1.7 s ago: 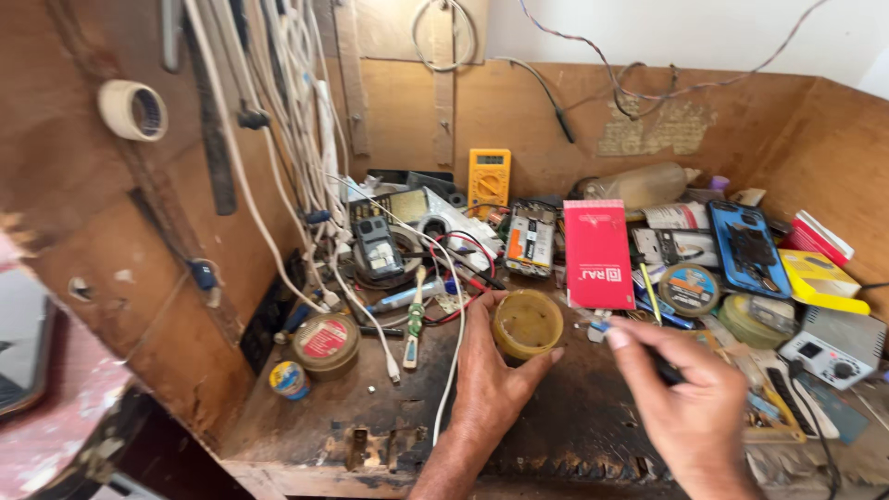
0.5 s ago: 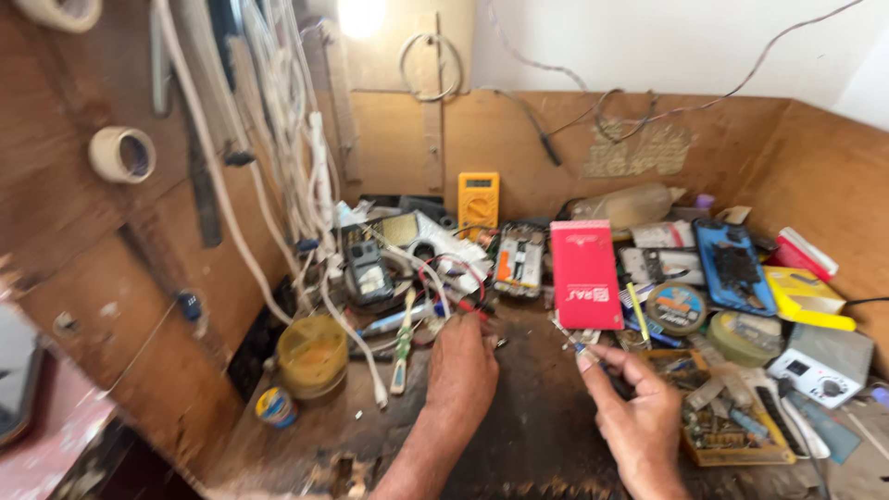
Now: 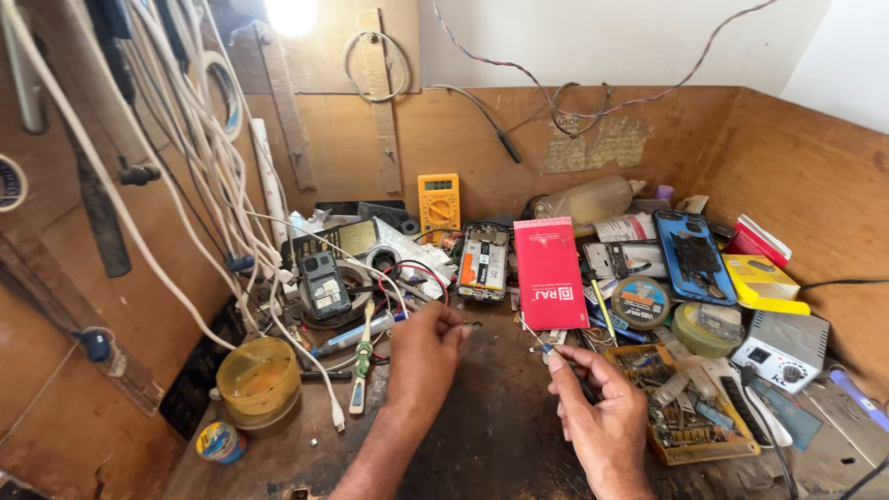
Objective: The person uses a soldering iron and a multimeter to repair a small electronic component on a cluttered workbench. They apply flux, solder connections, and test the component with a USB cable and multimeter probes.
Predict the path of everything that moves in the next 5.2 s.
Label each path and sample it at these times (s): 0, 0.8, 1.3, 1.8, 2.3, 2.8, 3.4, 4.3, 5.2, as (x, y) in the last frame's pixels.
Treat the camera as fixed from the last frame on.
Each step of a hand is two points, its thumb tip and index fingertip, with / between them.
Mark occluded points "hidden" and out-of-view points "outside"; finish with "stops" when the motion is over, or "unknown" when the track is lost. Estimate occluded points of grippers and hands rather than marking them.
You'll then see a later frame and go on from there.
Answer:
blue and black precision screwdriver: (564, 362) (530, 369) (528, 372) (529, 382) (536, 385) (535, 383) (538, 383) (599, 321) (596, 343)
small circuit board: (471, 325) (476, 341) (477, 340) (477, 340) (481, 342) (482, 340) (481, 340) (475, 346) (475, 348)
purple-handled soldering iron: (857, 396) (857, 396) (857, 396) (857, 396) (857, 396) (857, 396) (857, 396) (857, 396) outside
left hand: (464, 330)/(457, 328) (469, 328)/(466, 312) (469, 327)/(465, 313) (471, 328)/(464, 310) (471, 327)/(464, 309) (472, 327)/(465, 309) (472, 326)/(466, 310) (473, 337)/(467, 314) (470, 340)/(467, 326)
right hand: (557, 365)/(556, 354) (528, 377)/(527, 354) (527, 380)/(525, 355) (527, 388)/(522, 364) (534, 389)/(527, 367) (532, 387)/(526, 364) (536, 385)/(532, 364) (601, 320)/(623, 316) (876, 381)/outside

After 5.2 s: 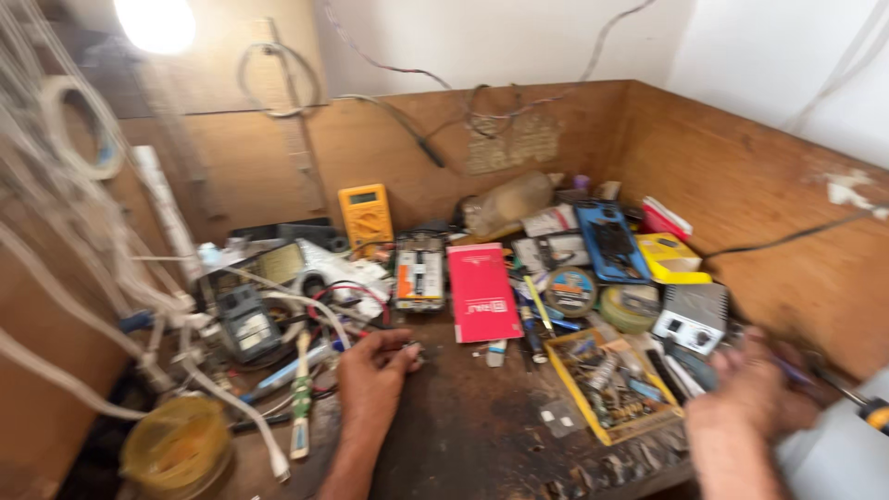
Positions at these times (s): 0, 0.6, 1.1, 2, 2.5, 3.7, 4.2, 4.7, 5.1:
small circuit board: (418, 356) (399, 345) stops
purple-handled soldering iron: (789, 368) (490, 355) (475, 371) (469, 377) stops
left hand: (412, 349)/(408, 335) (395, 339)/(396, 323) stops
right hand: (760, 328)/(789, 344) (476, 347)/(464, 330) (449, 372)/(446, 359) (441, 377)/(444, 361) stops

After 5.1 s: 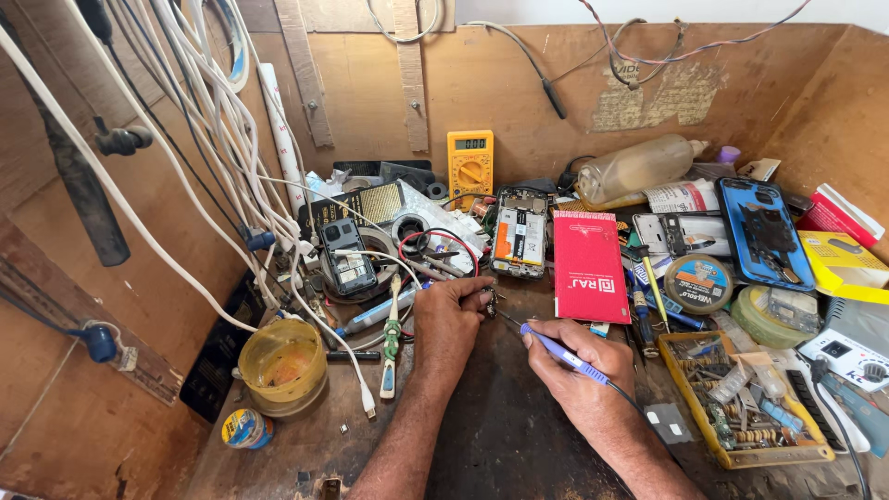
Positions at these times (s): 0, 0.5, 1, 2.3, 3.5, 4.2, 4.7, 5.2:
purple-handled soldering iron: (561, 353) (562, 353) (561, 352) (559, 354) (579, 342) outside outside outside
right hand: (528, 345)/(532, 325) (528, 346)/(531, 326) (526, 345)/(530, 326) (525, 344)/(529, 325) (544, 326)/(553, 313) outside outside outside

